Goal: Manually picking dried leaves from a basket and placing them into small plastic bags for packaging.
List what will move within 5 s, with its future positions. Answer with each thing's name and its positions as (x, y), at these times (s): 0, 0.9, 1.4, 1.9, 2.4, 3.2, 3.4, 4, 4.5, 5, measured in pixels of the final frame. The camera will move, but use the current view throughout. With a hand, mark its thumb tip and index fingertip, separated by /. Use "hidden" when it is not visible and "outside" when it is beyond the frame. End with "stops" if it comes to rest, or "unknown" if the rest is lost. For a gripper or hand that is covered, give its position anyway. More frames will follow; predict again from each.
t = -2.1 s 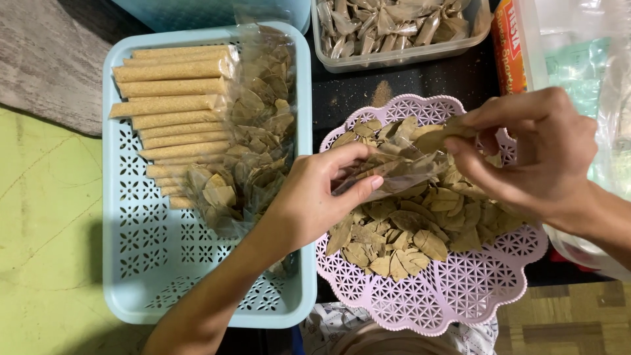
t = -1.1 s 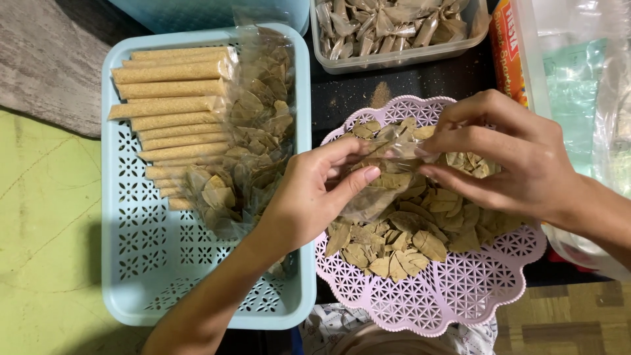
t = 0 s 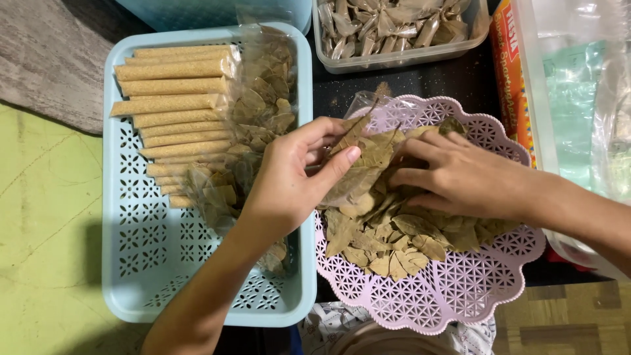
left hand: (357, 156)/(361, 142) (358, 159)/(364, 146) (362, 162)/(366, 145) (365, 167)/(371, 155) (366, 164)/(370, 153) (360, 159)/(362, 137) (364, 163)/(370, 146) (354, 154)/(357, 138) (352, 148)/(354, 131) (350, 148)/(349, 126)
right hand: (412, 208)/(396, 182) (413, 177)/(401, 163) (426, 170)/(413, 144) (420, 163)/(406, 145) (423, 164)/(406, 145) (413, 176)/(397, 157) (425, 171)/(386, 158) (417, 160)/(414, 144) (412, 202)/(365, 191) (402, 188)/(384, 164)

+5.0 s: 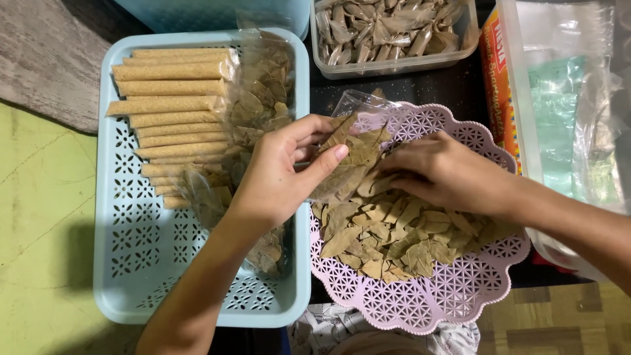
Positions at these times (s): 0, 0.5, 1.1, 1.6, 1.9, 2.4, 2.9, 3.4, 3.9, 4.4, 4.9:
clear plastic bag filled with dried leaves: (349, 155) (352, 159) (352, 158) (353, 160) (357, 166) (375, 175) (378, 178) (378, 178) (381, 177) (381, 176) (376, 183)
few long dried bay leaves: hidden (396, 164) (405, 162) (400, 167) (408, 145) (442, 131) (435, 138) (416, 151) (399, 157) (395, 160) hidden
left hand: (346, 152)/(344, 131) (349, 158)/(349, 136) (349, 159)/(350, 138) (350, 162)/(352, 147) (350, 169)/(360, 157) (362, 187)/(373, 170) (368, 191)/(376, 180) (370, 191)/(375, 162) (374, 194)/(384, 172) (375, 187)/(382, 165) (380, 189)/(387, 177)
right hand: (394, 192)/(377, 168) (414, 165)/(400, 152) (414, 189)/(406, 163) (419, 169)/(401, 157) (438, 135)/(416, 124) (465, 115)/(466, 98) (461, 121)/(459, 107) (441, 142)/(438, 127) (429, 151)/(431, 129) (425, 148)/(432, 127) (414, 166)/(416, 147)

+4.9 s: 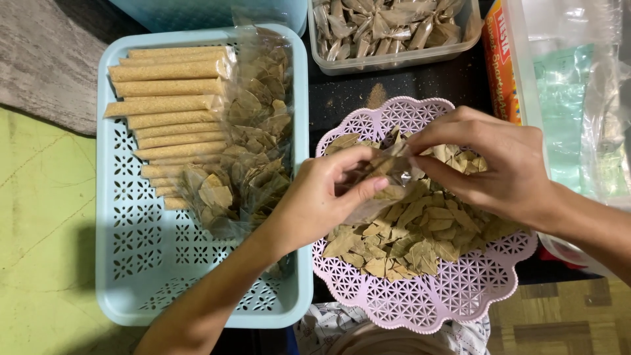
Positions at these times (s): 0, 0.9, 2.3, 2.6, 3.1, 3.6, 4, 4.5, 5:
clear plastic bag filled with dried leaves: (379, 179) (281, 156) (264, 182) stops
small clear plastic bag: hidden hidden hidden hidden hidden hidden (469, 52) (399, 182) (371, 198)
left hand: (383, 186)/(389, 173) (264, 165)/(285, 133) (350, 176)/(363, 192) (347, 211)/(370, 205) (363, 214)/(370, 205) (361, 214)/(372, 205) (387, 220)/(384, 152) (370, 205)/(375, 203) (370, 205)/(374, 199)
right hand: (417, 162)/(419, 142) (435, 136)/(425, 128) (408, 180)/(394, 176) (421, 149)/(403, 145) (552, 23)/(541, 19) (534, 22)/(537, 19) (474, 69)/(473, 75) (441, 135)/(434, 103) (407, 180)/(399, 167)

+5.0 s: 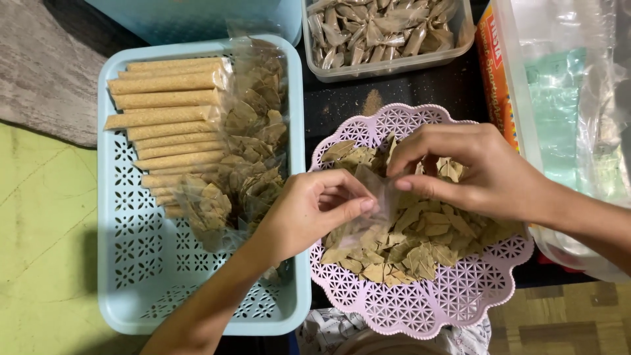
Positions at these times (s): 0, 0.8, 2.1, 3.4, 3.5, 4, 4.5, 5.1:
left hand: (364, 212)/(367, 206) (367, 210)/(369, 201) (364, 215)/(360, 191) (365, 220)/(367, 198) stops
right hand: (399, 187)/(391, 174) (405, 174)/(400, 164) (427, 246)/(377, 180) (420, 216)/(383, 144) (424, 208)/(387, 138) (424, 191)/(390, 134) (433, 181)/(405, 135) (430, 155)/(412, 147)

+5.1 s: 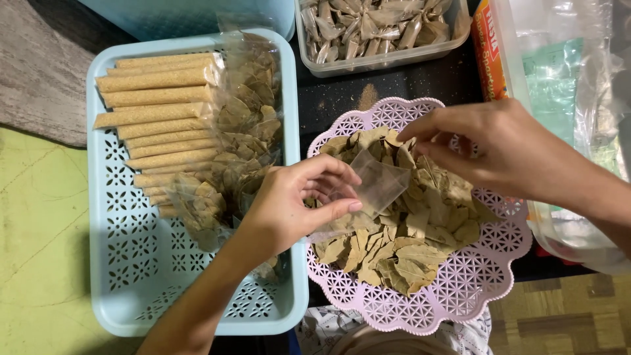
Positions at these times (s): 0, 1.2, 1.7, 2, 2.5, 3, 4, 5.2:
bunch of broad dried bay leaves: hidden (400, 151) (408, 151) (410, 145) (442, 104) (403, 158) (422, 126) (381, 167)
left hand: (356, 210)/(357, 190) (355, 211)/(357, 190) (357, 212)/(359, 193) (357, 213)/(359, 194) (357, 213)/(361, 192) (363, 210)/(363, 186) (363, 208)/(364, 187) (363, 198)/(364, 176)
right hand: (425, 148)/(406, 140) (440, 178)/(408, 150) (421, 155)/(403, 130) (431, 138)/(416, 124) (464, 91)/(476, 60) (430, 148)/(426, 134) (444, 124)/(448, 82) (423, 153)/(407, 142)

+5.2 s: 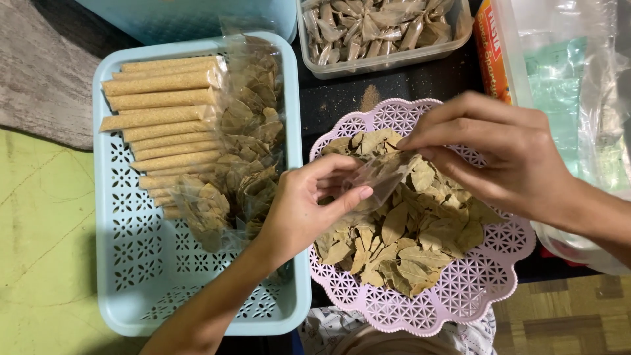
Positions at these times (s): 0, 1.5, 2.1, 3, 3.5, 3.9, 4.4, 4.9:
small clear plastic bag: (369, 183) (361, 159) (362, 156) (365, 157) (365, 158) (366, 158) (368, 161) (371, 170)
bunch of broad dried bay leaves: (383, 168) (363, 159) (367, 154) (365, 157) (369, 156) (370, 156) (363, 168) (370, 175)
stack of dried bay leaves: hidden hidden hidden hidden hidden (412, 168) (423, 115) (466, 102)
left hand: (364, 199)/(366, 176) (353, 185)/(351, 163) (350, 181)/(348, 156) (351, 185)/(351, 164) (353, 186)/(351, 167) (353, 188)/(351, 168) (355, 192)/(354, 171) (361, 199)/(363, 178)
right hand: (424, 153)/(408, 142) (399, 211)/(376, 168) (435, 168)/(400, 160) (434, 153)/(414, 149) (413, 189)/(428, 161) (414, 174)/(409, 163) (448, 119)/(433, 104) (484, 104)/(489, 77)

